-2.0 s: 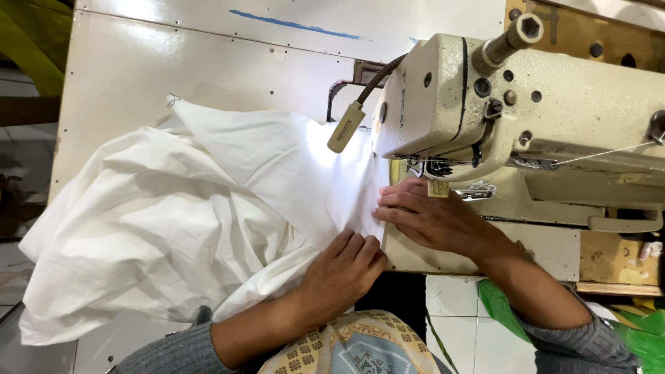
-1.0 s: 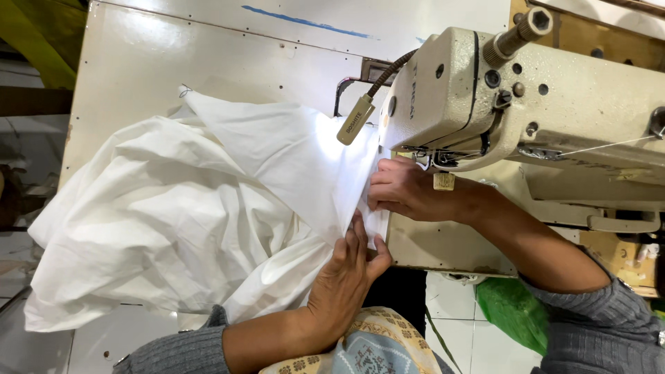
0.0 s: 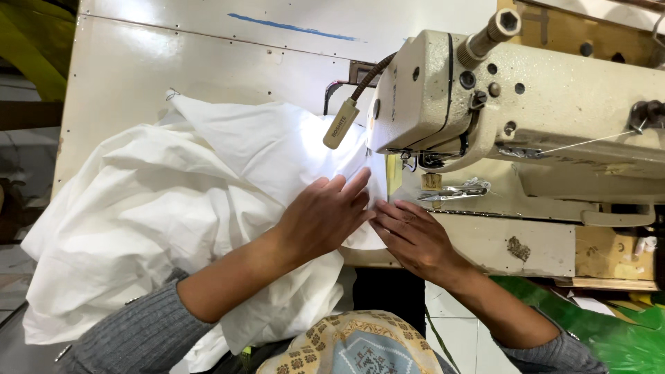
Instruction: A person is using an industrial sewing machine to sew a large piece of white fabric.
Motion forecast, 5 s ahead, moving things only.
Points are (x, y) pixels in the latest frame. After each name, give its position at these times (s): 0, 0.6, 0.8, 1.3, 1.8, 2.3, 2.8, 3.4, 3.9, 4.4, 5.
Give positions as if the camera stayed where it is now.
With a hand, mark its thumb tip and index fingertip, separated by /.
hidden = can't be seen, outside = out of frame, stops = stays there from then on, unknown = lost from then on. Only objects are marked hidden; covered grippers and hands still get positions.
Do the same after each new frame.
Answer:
large white fabric: (199, 211) (200, 208) (201, 205) (197, 205) (195, 199) (192, 190) (193, 177) (199, 206) (198, 229) (199, 239) (197, 229)
left hand: (370, 214)/(356, 203) (375, 207)/(385, 171) (374, 212)/(383, 180) (369, 243)/(373, 210) (363, 231)/(366, 202) (364, 211)/(365, 186) (365, 184)/(366, 165) (334, 161)/(329, 158) (331, 233)/(319, 234) (344, 239)/(350, 240) (348, 251)/(357, 248)
right hand: (380, 242)/(369, 230) (378, 242)/(369, 232) (377, 247)/(368, 236) (381, 250)/(363, 233) (376, 244)/(360, 224) (378, 228)/(363, 208) (378, 202)/(364, 186) (361, 201)/(364, 184) (366, 236)/(359, 232) (375, 239)/(366, 235) (355, 210)/(358, 213)

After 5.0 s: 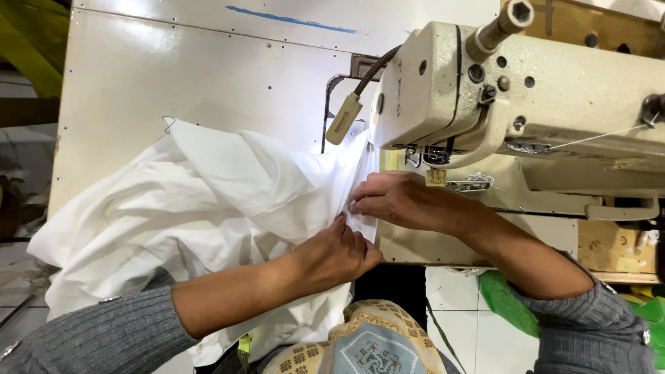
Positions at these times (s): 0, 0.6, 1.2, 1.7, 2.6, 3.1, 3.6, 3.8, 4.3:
left hand: (352, 248)/(361, 245) (354, 245)/(365, 243) (358, 245)/(371, 239) (364, 246)/(373, 243) (365, 253)/(366, 210) (360, 232)/(359, 223) (351, 234)/(369, 229) (353, 237)/(371, 229) (352, 239)/(367, 233)
right hand: (360, 208)/(362, 212) (357, 211)/(358, 217) (364, 211)/(366, 217) (369, 228)/(356, 216) (389, 234)/(371, 225) (388, 233)/(378, 227) (389, 228)/(382, 219) (391, 226)/(387, 218) (385, 223)/(374, 210)

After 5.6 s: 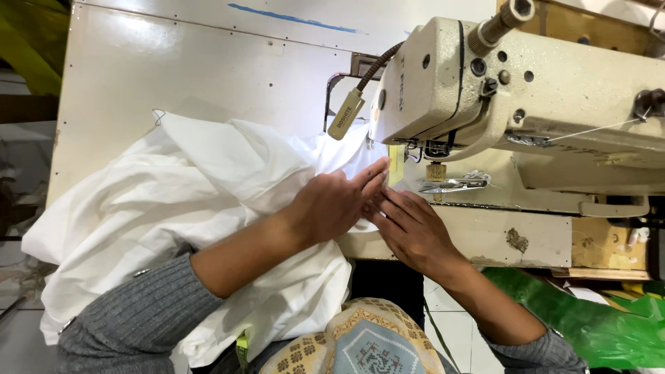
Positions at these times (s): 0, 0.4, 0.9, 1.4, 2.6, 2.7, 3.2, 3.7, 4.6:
large white fabric: (197, 220) (196, 223) (195, 213) (192, 205) (209, 227) (216, 228) (227, 236) (223, 244) (203, 242)
left hand: (353, 204)/(388, 168) (363, 231)/(368, 205) (353, 222)/(372, 196) (351, 184)/(365, 173) (308, 117)/(324, 120) (297, 137)/(316, 118) (326, 176)/(320, 154) (338, 186)/(343, 183) (347, 240)/(359, 231)
right hand: (376, 224)/(365, 210) (379, 231)/(362, 211) (378, 225)/(363, 206) (382, 200)/(366, 183) (365, 208)/(375, 203) (366, 208)/(376, 201) (372, 211)/(369, 196) (382, 196)/(376, 194) (377, 244)/(364, 237)

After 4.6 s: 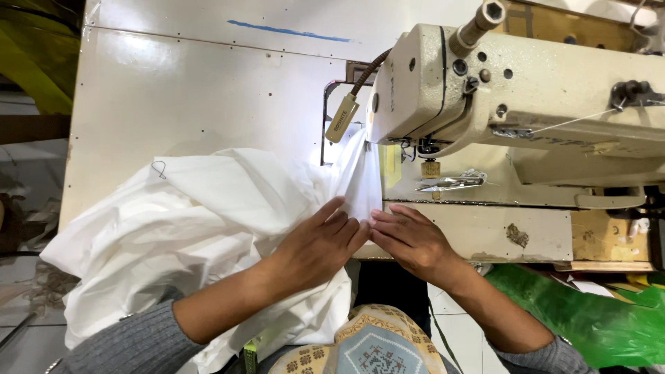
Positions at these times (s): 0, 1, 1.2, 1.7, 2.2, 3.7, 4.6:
large white fabric: (210, 244) (200, 239) (200, 240) (201, 241) (200, 240) (201, 232) (201, 232)
left hand: (349, 239)/(360, 229) (346, 244)/(363, 232) (349, 243)/(363, 232) (345, 245)/(359, 236) (348, 244)/(360, 238) (364, 227)/(368, 213) (364, 238)/(374, 203)
right hand: (378, 241)/(365, 234) (367, 198)/(362, 203) (354, 199)/(358, 194) (360, 214)/(368, 209) (358, 214)/(364, 212) (382, 211)/(371, 198) (385, 217)/(377, 206)

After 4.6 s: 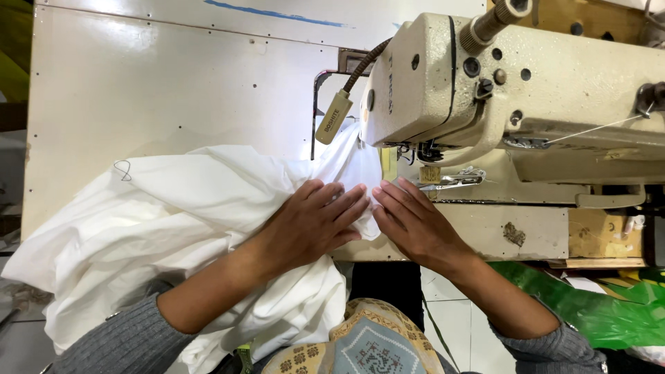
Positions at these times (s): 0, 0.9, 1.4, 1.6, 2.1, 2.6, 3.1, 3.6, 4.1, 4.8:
large white fabric: (183, 240) (182, 235) (183, 241) (183, 236) (181, 229) (182, 214) (186, 201) (200, 211) (202, 248) (203, 268)
left hand: (358, 241)/(369, 203) (356, 235)/(363, 206) (355, 256)/(362, 220) (354, 251)/(364, 216) (353, 238)/(365, 205) (357, 207)/(363, 176) (358, 182)/(362, 154) (324, 124)/(329, 132) (300, 211)/(296, 199) (375, 259)/(359, 247)
right hand: (381, 219)/(372, 208) (383, 209)/(373, 191) (379, 239)/(367, 220) (379, 238)/(365, 217) (379, 225)/(365, 207) (378, 198)/(367, 180) (388, 178)/(370, 164) (373, 177)/(368, 170) (354, 186)/(346, 177) (364, 256)/(360, 244)

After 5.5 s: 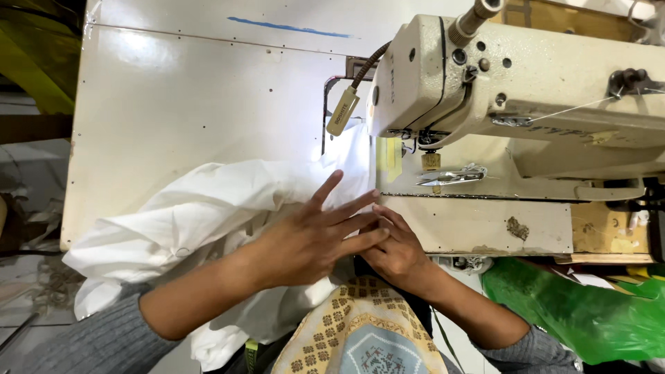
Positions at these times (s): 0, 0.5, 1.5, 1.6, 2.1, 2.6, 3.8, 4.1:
left hand: (326, 248)/(391, 231) (345, 237)/(348, 240) (352, 244)/(349, 246) (354, 246)/(354, 246) (361, 247)/(358, 247) (363, 248)/(356, 249) (334, 211)/(359, 206) (342, 224)/(365, 213)
right hand: (356, 235)/(358, 233) (373, 208)/(361, 208) (352, 215)/(357, 212) (350, 216)/(354, 215) (358, 216)/(359, 214) (355, 216)/(362, 208) (370, 238)/(364, 234) (372, 239)/(362, 233)

